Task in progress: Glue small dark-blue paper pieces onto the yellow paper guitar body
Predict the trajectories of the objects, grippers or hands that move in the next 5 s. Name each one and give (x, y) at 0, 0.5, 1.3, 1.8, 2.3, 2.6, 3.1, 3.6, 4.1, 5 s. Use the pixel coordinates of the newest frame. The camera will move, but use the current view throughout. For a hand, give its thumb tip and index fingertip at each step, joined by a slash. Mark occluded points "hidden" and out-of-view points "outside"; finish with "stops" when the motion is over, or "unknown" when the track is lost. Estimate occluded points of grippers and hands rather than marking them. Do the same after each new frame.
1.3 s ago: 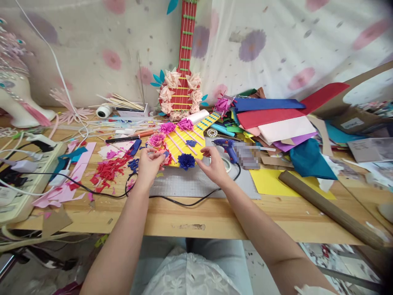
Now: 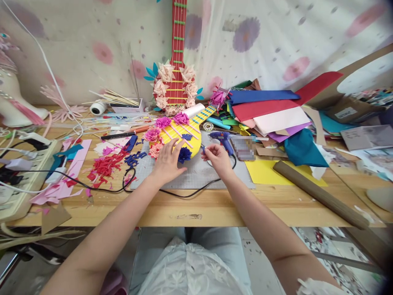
small dark-blue paper piece: (203, 148) (190, 164) (189, 162) (184, 158) (184, 158) (184, 157) hidden hidden hidden hidden
left hand: (184, 165)/(184, 141) (182, 155)/(188, 140) (186, 156)/(189, 137) stops
right hand: (203, 148)/(206, 150) (191, 165)/(199, 160) (189, 163)/(200, 158) (185, 160)/(197, 155) (185, 158)/(196, 155) (186, 157)/(196, 154) (188, 157)/(195, 153) (192, 158)/(197, 153) (194, 155)/(200, 150) (222, 146)/(231, 152)

